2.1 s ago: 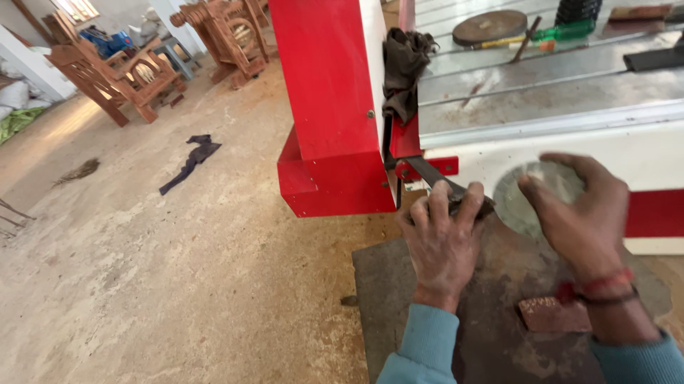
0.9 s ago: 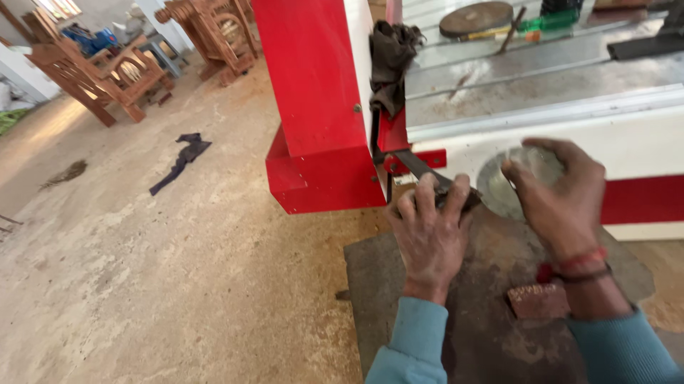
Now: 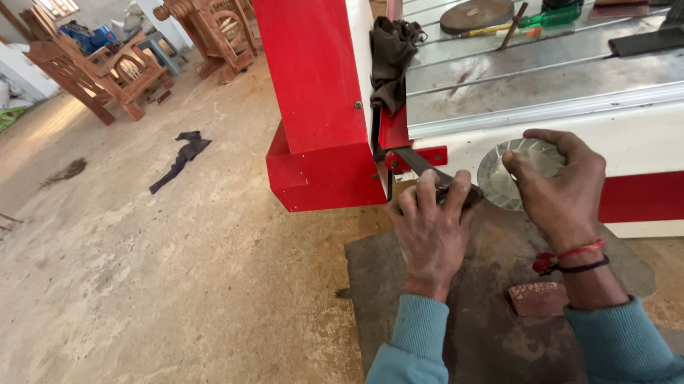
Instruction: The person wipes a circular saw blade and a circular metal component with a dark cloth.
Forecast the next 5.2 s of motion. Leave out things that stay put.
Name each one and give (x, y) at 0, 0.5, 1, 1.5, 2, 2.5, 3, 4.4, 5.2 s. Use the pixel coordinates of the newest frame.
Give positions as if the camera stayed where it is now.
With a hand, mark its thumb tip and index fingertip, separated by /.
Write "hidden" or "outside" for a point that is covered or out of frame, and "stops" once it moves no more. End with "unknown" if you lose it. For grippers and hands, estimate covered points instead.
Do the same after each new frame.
silver segmented cutting disc: (522, 176) (522, 175) (528, 184) (528, 185) (519, 175) (518, 171) (521, 179) (536, 192) (530, 200)
left hand: (472, 209)/(465, 180) (472, 208)/(466, 178) (473, 207)/(467, 179) (472, 200)/(466, 175) (471, 203)/(465, 176) (469, 206)/(464, 180) (469, 205)/(465, 177) (444, 202)/(470, 181) (443, 198)/(469, 185)
right hand: (510, 161)/(530, 142) (511, 161)/(531, 143) (515, 164)/(536, 145) (511, 156)/(532, 134) (509, 154)/(529, 135) (509, 157)/(529, 138) (509, 162)/(530, 143) (517, 174)/(537, 151) (510, 177)/(537, 157)

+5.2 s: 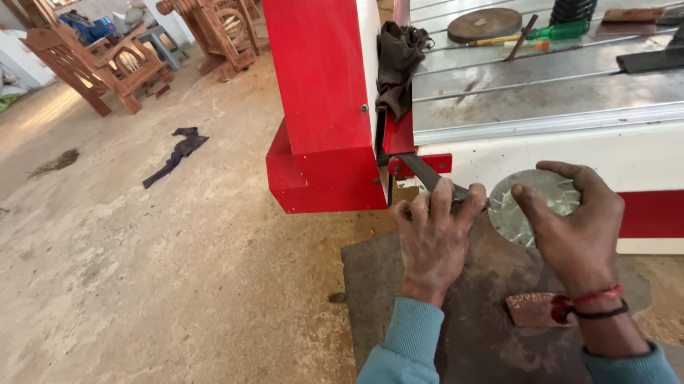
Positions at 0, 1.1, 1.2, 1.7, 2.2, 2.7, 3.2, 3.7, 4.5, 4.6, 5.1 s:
silver segmented cutting disc: (534, 208) (532, 197) (530, 188) (529, 187) (534, 200) (538, 203) (533, 194) (531, 187) (532, 186) (526, 180) (529, 185)
left hand: (448, 203)/(475, 191) (470, 209)/(472, 189) (471, 209)/(473, 190) (471, 213)/(474, 193) (468, 209)/(475, 191) (461, 207)/(476, 190) (470, 213)/(476, 189) (469, 215)/(477, 192) (464, 204)/(476, 186) (470, 207)/(474, 186) (462, 208)/(474, 190)
right hand: (516, 185)/(543, 166) (516, 182)/(541, 161) (516, 174)/(542, 155) (516, 175)/(543, 153) (522, 182)/(548, 162) (520, 175)/(547, 154) (518, 174)/(545, 155) (521, 172)/(548, 153) (519, 172)/(546, 153) (516, 163)/(542, 149) (519, 168)/(544, 151)

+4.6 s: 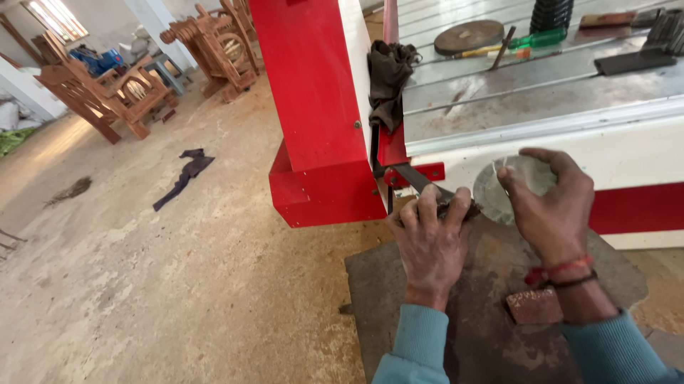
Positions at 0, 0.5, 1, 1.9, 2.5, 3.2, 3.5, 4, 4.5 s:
silver segmented cutting disc: (515, 190) (518, 194) (526, 208) (557, 198) (517, 192) (523, 203) (527, 203) (521, 188) (520, 193)
left hand: (464, 218)/(465, 198) (456, 219)/(465, 202) (461, 217)/(466, 199) (464, 221)/(464, 200) (455, 220)/(465, 200) (449, 216)/(465, 199) (452, 212)/(468, 196) (459, 219)/(467, 199) (456, 218)/(466, 200)
right hand: (504, 175)/(527, 160) (507, 179)/(529, 162) (511, 186)/(533, 169) (545, 176)/(564, 156) (508, 178)/(527, 159) (511, 182)/(532, 161) (512, 179)/(533, 155) (510, 170)/(531, 154) (508, 178)/(528, 157)

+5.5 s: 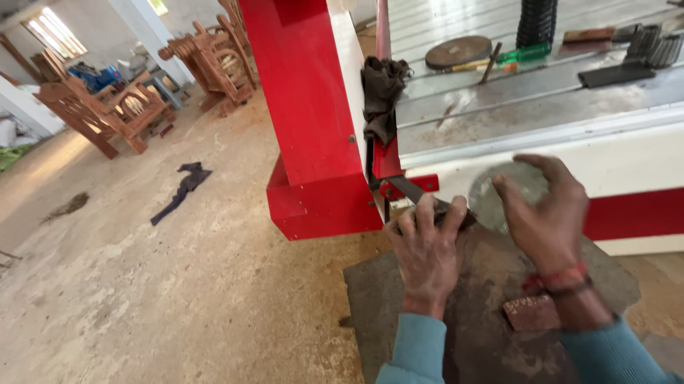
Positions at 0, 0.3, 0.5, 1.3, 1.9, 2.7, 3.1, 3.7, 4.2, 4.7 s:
silver segmented cutting disc: (511, 197) (516, 206) (510, 192) (510, 190) (514, 194) (518, 205) (509, 195) (511, 200) (510, 200) (506, 184)
left hand: (451, 222)/(462, 203) (462, 223)/(462, 202) (466, 228)/(463, 205) (449, 222)/(463, 202) (450, 223)/(462, 204) (450, 223)/(460, 201) (445, 224)/(458, 206) (445, 225)/(456, 203) (442, 222)/(458, 202) (448, 220)/(459, 199)

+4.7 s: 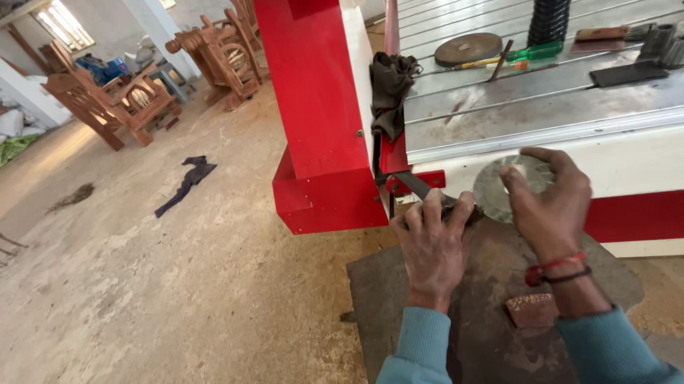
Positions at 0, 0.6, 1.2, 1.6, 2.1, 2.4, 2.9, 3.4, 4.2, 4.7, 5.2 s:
silver segmented cutting disc: (515, 190) (519, 191) (517, 194) (511, 194) (516, 201) (518, 198) (541, 192) (520, 260) (507, 263) (525, 272) (570, 268)
dark toothed circular saw blade: (448, 213) (450, 212) (448, 214) (446, 219) (446, 217) (447, 216) (445, 223) (450, 230) (453, 229) (461, 238) (477, 238)
left hand: (455, 223)/(468, 203) (451, 222)/(470, 202) (453, 225)/(467, 205) (462, 228)/(467, 206) (451, 227)/(465, 208) (449, 226)/(465, 207) (477, 229)/(466, 206) (458, 233)/(480, 208) (450, 230)/(494, 208) (476, 257)/(481, 211) (502, 266)/(484, 182)
right hand: (510, 177)/(530, 160) (513, 175)/(532, 160) (510, 179)/(528, 164) (506, 176)/(524, 162) (510, 184)/(527, 168) (510, 183)/(527, 168) (529, 169)/(544, 154) (498, 241)/(491, 225) (488, 242)/(485, 235) (498, 252)/(490, 243) (552, 253)/(537, 246)

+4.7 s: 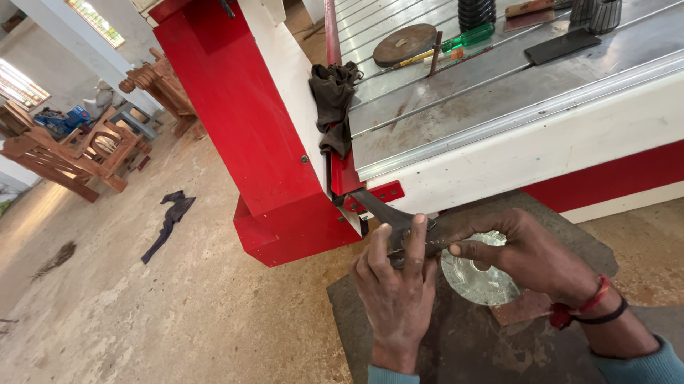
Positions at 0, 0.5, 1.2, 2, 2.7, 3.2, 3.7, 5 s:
silver segmented cutting disc: (483, 268) (524, 257) (612, 210) (619, 210) (613, 220) (614, 227) (543, 236) (517, 243)
dark toothed circular saw blade: (411, 249) (409, 262) (572, 218) (579, 212) (565, 219) (564, 222) (463, 231) (438, 248)
left hand: (436, 258)/(418, 222) (449, 277)/(392, 210) (588, 239)/(674, 146) (611, 228)/(661, 151) (591, 231)/(630, 157) (589, 237)/(617, 159) (503, 241)/(458, 186) (474, 268)/(432, 218)
right hand: (452, 253)/(446, 243) (502, 247)/(490, 237) (609, 225)/(587, 216) (620, 221)/(592, 208) (613, 225)/(583, 215) (609, 227)/(579, 221) (536, 233)/(514, 226) (500, 235)/(497, 238)

